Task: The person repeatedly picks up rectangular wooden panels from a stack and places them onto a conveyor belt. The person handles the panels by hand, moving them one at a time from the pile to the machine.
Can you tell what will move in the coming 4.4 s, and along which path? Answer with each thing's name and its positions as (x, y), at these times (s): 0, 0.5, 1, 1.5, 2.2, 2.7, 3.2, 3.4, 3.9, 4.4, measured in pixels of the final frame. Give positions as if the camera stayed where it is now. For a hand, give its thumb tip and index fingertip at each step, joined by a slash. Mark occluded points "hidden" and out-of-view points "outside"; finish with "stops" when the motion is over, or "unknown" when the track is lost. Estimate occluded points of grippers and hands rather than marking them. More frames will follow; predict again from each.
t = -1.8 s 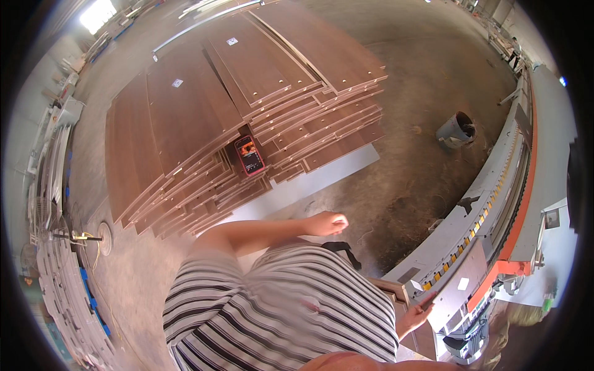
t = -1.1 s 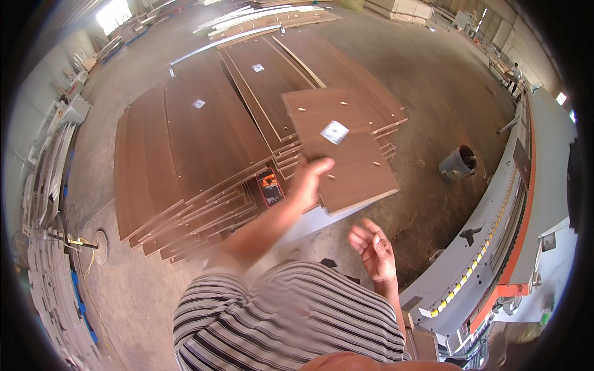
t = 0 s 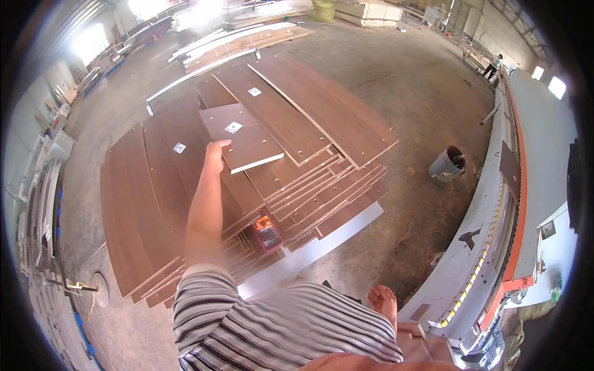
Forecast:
small brown rectangular panel: (240, 136) (251, 128) (279, 125) (272, 125) (275, 124) (268, 124) stops
large square brown panel: (510, 170) (510, 170) (510, 170) (510, 170) (510, 170) (510, 170) (510, 170) (510, 170) (488, 322) (453, 300)
left hand: (228, 142)/(226, 140) (241, 133)/(238, 130) (301, 158)/(299, 141) (288, 164)/(287, 147) (293, 155)/(292, 140) (390, 263)/(393, 250) (425, 287)/(421, 291) (437, 298)/(431, 302) (431, 322)/(424, 323) (406, 278)/(393, 288)
right hand: (383, 288)/(380, 288) (383, 296)/(380, 296) (380, 299)/(377, 299) (384, 306)/(381, 306) (387, 314)/(384, 313) (404, 334)/(400, 334) (444, 346)/(434, 350) (465, 350)/(459, 351) (461, 352)/(454, 361) (442, 352)/(431, 351)

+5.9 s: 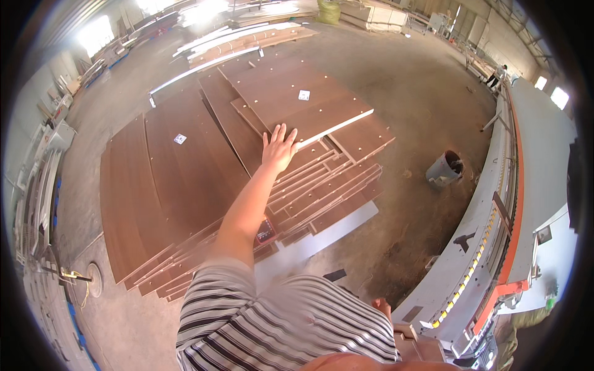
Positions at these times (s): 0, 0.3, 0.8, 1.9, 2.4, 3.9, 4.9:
narrow brown plank: (502, 210) (502, 210) (502, 210) (478, 276) (408, 235) hidden (243, 132)
brown panel with notched corner: (405, 353) (405, 353) (405, 353) (405, 353) hidden (407, 350) outside
left hand: (294, 145)/(291, 130) (263, 133)/(257, 124) (281, 199)/(272, 187) (323, 295)/(324, 288) (375, 263)/(370, 249) (279, 272)/(274, 257) (293, 367)/(293, 362)
right hand: (373, 301)/(377, 301) (372, 324)/(373, 325) (395, 322)/(392, 324) (472, 283)/(471, 282) (428, 227)/(426, 227) (406, 348)/(410, 344) outside

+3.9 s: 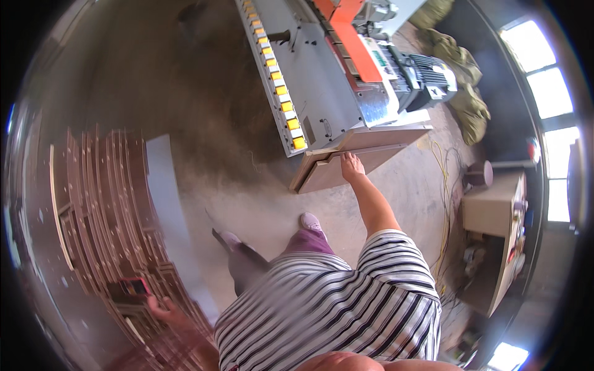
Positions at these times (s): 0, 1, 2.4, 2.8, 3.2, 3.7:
brown panel with notched corner: (345, 169) (318, 300) (145, 367) (128, 358) (116, 355) (122, 358)
narrow brown plank: hidden (209, 64) (209, 64) (209, 64) (209, 64) (275, 62)
left hand: (165, 299)/(151, 297) (297, 297)/(295, 291) outside outside (152, 368)/(145, 369) (210, 302)/(195, 294)
right hand: (346, 164)/(344, 157) (349, 249)/(354, 238) (138, 349)/(137, 344) (155, 343)/(161, 344) (251, 227)/(249, 232) (323, 65)/(317, 70)

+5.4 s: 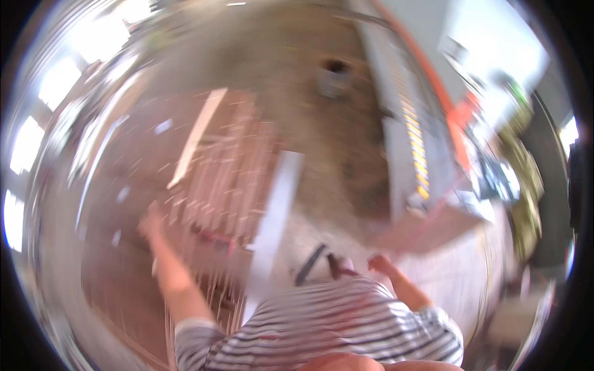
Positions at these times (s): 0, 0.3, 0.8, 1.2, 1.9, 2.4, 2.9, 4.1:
large brown panel with notched corner: (432, 230) (432, 230) (421, 233) (406, 252) (359, 339) outside (252, 350) (119, 325)
left hand: (157, 203)/(153, 214) (159, 219)/(144, 217) (322, 316)/(312, 311) (347, 339)/(342, 337) (355, 331)/(370, 316) outside outside (179, 355)/(162, 349)
right hand: (366, 268)/(366, 266) (399, 260)/(404, 255) (443, 222)/(443, 218) (436, 251)/(435, 248) outside (386, 327)/(372, 311) (291, 240)/(287, 232) (182, 310)/(187, 310)

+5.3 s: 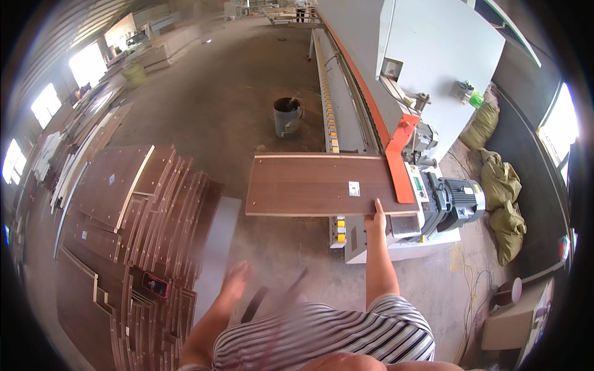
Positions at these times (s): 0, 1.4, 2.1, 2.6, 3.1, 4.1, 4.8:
narrow brown plank: (89, 239) (89, 239) (89, 239) (94, 242) (132, 260) (116, 252) (92, 242)
long brown grooved panel: (327, 185) (136, 256) (94, 281) (86, 280) (86, 276) (87, 262) (87, 264)
left hand: (243, 268)/(245, 263) (113, 281)/(116, 276) (110, 321)/(110, 318) (94, 321)/(97, 318) (94, 312)/(95, 308) (108, 281)/(98, 282) (112, 254)/(103, 252)
right hand: (377, 200)/(376, 198) (197, 240)/(190, 233) (153, 257)/(154, 263) (121, 248)/(125, 248) (187, 261)/(185, 253) (176, 262)/(175, 247) (194, 268)/(193, 271)

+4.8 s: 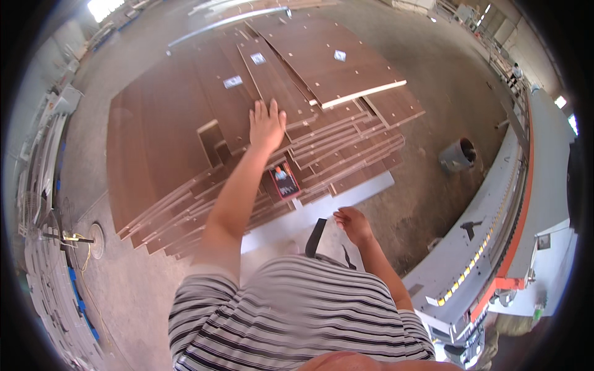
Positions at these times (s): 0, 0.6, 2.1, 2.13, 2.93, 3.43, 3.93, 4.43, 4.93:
narrow brown plank: (275, 82) (287, 75) stops
left hand: (283, 114)/(272, 100) (293, 117)/(286, 108) (303, 259)/(302, 254) (303, 260)/(302, 254) (295, 258)/(294, 253) (293, 258)/(292, 254) (281, 250)/(279, 249) (312, 278)/(306, 276) (308, 281)/(303, 278)
right hand: (346, 209)/(341, 209) (371, 297)/(369, 299) (367, 292)/(366, 292) (367, 292)/(366, 292) (362, 294)/(361, 293) (362, 292)/(360, 291) (353, 299)/(350, 299) (368, 315)/(364, 316) (368, 315)/(366, 314)

